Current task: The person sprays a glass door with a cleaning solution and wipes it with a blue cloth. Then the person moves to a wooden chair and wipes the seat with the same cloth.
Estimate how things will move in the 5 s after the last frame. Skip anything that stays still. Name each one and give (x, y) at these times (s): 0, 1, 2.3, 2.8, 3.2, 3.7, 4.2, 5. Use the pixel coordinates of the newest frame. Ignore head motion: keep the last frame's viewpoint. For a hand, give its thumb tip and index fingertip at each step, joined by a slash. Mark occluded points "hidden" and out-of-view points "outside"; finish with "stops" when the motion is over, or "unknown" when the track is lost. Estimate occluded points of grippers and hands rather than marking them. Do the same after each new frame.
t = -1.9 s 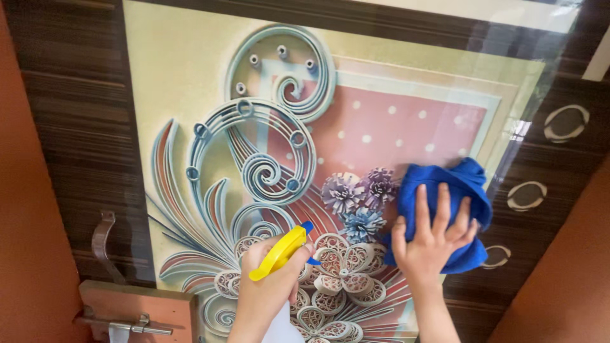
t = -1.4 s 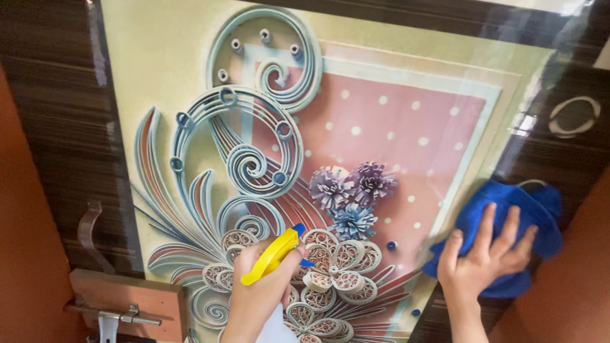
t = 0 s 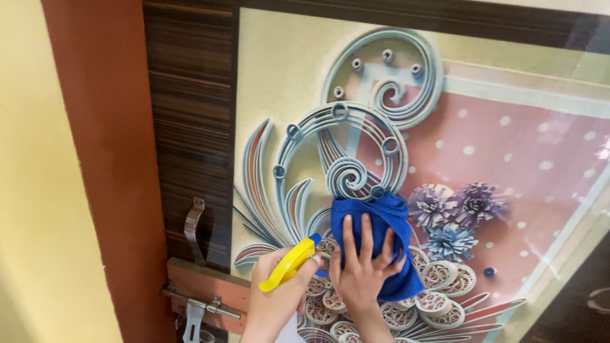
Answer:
white spray bottle with yellow and blue trigger: (287, 319) (268, 324) (336, 339) (330, 333) (297, 312) (256, 304) (245, 326) (283, 325)
blue cloth: (375, 244) (333, 237) (556, 305) (555, 323) (521, 271) (378, 209) (346, 264) (450, 222)
left hand: (317, 258)/(317, 265) (303, 260)/(302, 268) (363, 274)/(358, 280) (359, 260)/(355, 265) (332, 243)/(332, 249) (294, 237)/(299, 239) (286, 253)/(290, 257) (319, 255)/(317, 254)
right hand: (339, 246)/(348, 220) (305, 256)/(301, 226) (516, 296)/(549, 270) (552, 301)/(593, 299) (495, 260)/(532, 233) (342, 227)/(337, 195) (329, 299)/(311, 271) (415, 250)/(404, 219)

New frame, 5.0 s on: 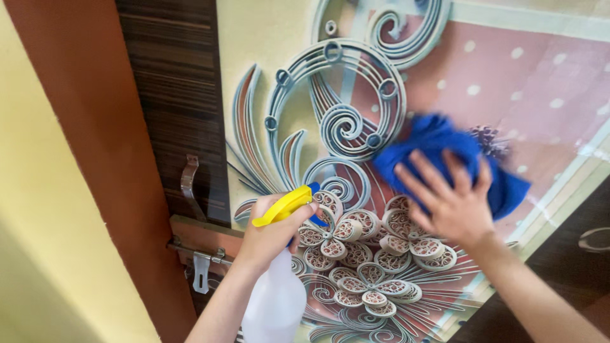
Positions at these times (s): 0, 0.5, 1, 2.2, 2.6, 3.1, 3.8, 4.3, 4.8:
white spray bottle with yellow and blue trigger: (278, 271) (302, 274) (308, 282) (334, 279) (347, 278) (350, 280) (339, 245) (329, 200) (291, 180)
blue cloth: (446, 170) (424, 237) (522, 166) (500, 238) (577, 192) (606, 240) outside outside (577, 57)
left hand: (312, 205)/(311, 205) (339, 213)/(341, 218) (345, 216)/(342, 222) (366, 221)/(363, 221) (378, 221)/(378, 225) (382, 224)/(380, 226) (372, 180)/(370, 181) (366, 115)/(366, 119) (323, 98)/(323, 107)
right hand: (410, 200)/(400, 169) (402, 267)/(386, 243) (473, 197)/(468, 164) (468, 267)/(453, 243) (521, 218)/(520, 190) (548, 234)/(595, 213) outside (587, 92)/outside (500, 68)/(539, 13)

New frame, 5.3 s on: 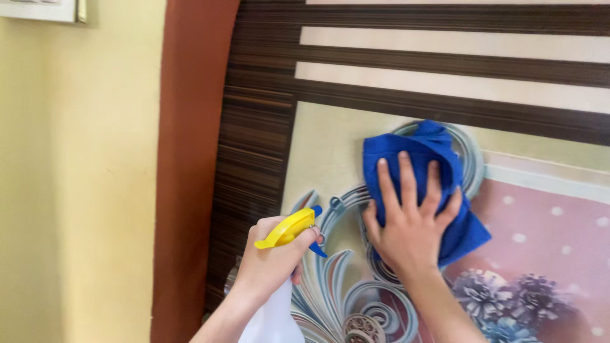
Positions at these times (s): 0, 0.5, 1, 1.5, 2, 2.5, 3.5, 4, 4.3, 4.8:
white spray bottle with yellow and blue trigger: (276, 301) (236, 294) (240, 311) (271, 336) outside outside (323, 330) (303, 318) (317, 320) (390, 324)
blue cloth: (419, 192) (343, 189) (323, 222) (434, 238) outside outside (440, 208) (388, 212) (441, 198) outside
left hand: (311, 231)/(316, 236) (272, 226)/(278, 232) (281, 241)/(282, 250) (312, 257)/(316, 263) (385, 271)/(386, 277) (398, 276)/(400, 283) (363, 255)/(364, 263) (347, 243)/(344, 251) (363, 241)/(366, 250) (441, 247)/(429, 257)
right hand: (372, 202)/(383, 163) (306, 204)/(307, 165) (294, 249)/(290, 213) (396, 257)/(391, 217) (587, 257)/outside outside (395, 219)/(402, 179) (352, 231)/(351, 193) (401, 218)/(401, 178) (560, 199)/(587, 154)

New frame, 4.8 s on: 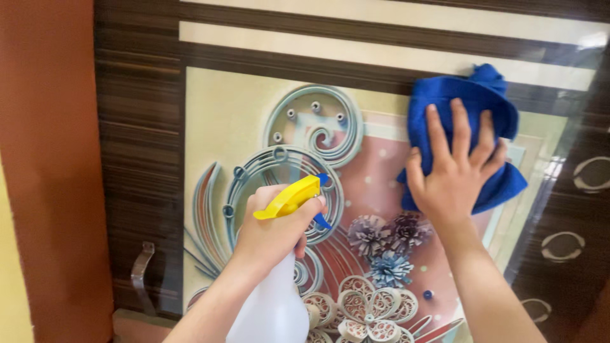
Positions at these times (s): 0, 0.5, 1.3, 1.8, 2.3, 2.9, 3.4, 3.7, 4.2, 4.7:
white spray bottle with yellow and blue trigger: (278, 274) (344, 256) (312, 244) (225, 227) (133, 228) (111, 227) (189, 218) (250, 208) (353, 203) (372, 199)
blue cloth: (460, 141) (582, 164) (491, 138) (360, 105) (247, 99) (228, 98) (338, 65) (435, 53) (577, 76) outside
left hand: (319, 200)/(313, 211) (387, 185)/(382, 196) (349, 176)/(342, 190) (255, 155)/(259, 162) (169, 156)/(177, 168) (149, 156)/(155, 173) (228, 141)/(233, 156) (293, 130)/(293, 146) (400, 127)/(395, 140) (423, 123)/(406, 125)
right hand: (415, 151)/(430, 112) (535, 159)/(571, 122) (441, 137)/(468, 100) (316, 117)/(328, 70) (211, 113)/(212, 69) (200, 121)/(186, 75) (299, 82)/(298, 36) (385, 67)/(399, 19) (519, 78)/(546, 39) (589, 95)/outside

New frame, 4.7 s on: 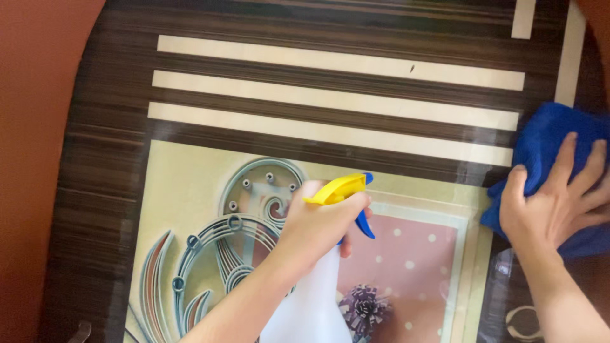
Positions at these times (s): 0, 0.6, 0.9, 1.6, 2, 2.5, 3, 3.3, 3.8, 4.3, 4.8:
white spray bottle with yellow and blue trigger: (319, 274) (247, 267) (184, 259) (44, 277) (3, 298) (61, 310) (145, 240) (109, 229) (11, 222) (1, 223) outside
blue cloth: (560, 179) (470, 151) (395, 140) (241, 145) (185, 160) (263, 162) (372, 202) (346, 148) (226, 118) (140, 132) (222, 91)
left hand: (363, 198)/(353, 198) (288, 192)/(287, 200) (227, 183)/(231, 196) (102, 192)/(114, 203) (70, 208)/(85, 218) (118, 219)/(124, 234) (185, 140)/(191, 152) (152, 126)/(160, 133) (74, 121)/(89, 129) (58, 130)/(77, 138) (55, 134)/(73, 142)
right hand: (517, 172)/(568, 136) (424, 149)/(447, 119) (352, 140)/(369, 104) (204, 151)/(212, 111) (150, 181)/(148, 136) (231, 186)/(227, 143) (334, 198)/(355, 165) (301, 150)/(319, 114) (189, 131)/(189, 89) (100, 152)/(98, 114) (187, 104)/(189, 68)

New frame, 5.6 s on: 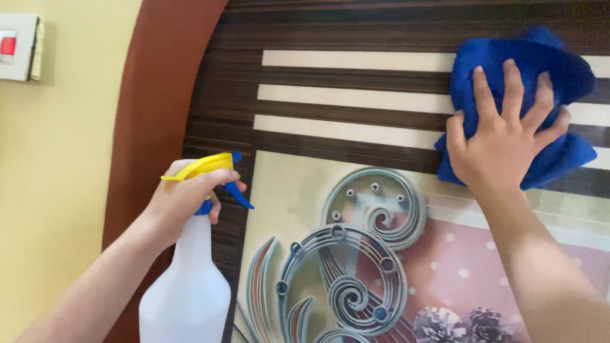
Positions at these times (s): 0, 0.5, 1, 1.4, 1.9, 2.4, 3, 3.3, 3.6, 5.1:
white spray bottle with yellow and blue trigger: (191, 262) (306, 296) (313, 337) outside outside outside (244, 330) (223, 315) (215, 333) outside
blue cloth: (517, 110) outside outside outside (471, 198) (396, 200) (388, 207) (312, 228) (307, 273) (445, 265)
left hand: (232, 174)/(237, 181) (342, 208)/(342, 208) (350, 302)/(331, 286) (299, 329)/(295, 317) (285, 329)/(279, 327) (291, 319)/(288, 313) (275, 258)/(280, 262) (256, 238)/(260, 244) (249, 245)/(254, 249) (327, 273)/(327, 276)
right hand: (460, 119)/(478, 83) (570, 131)/(597, 85) unknown

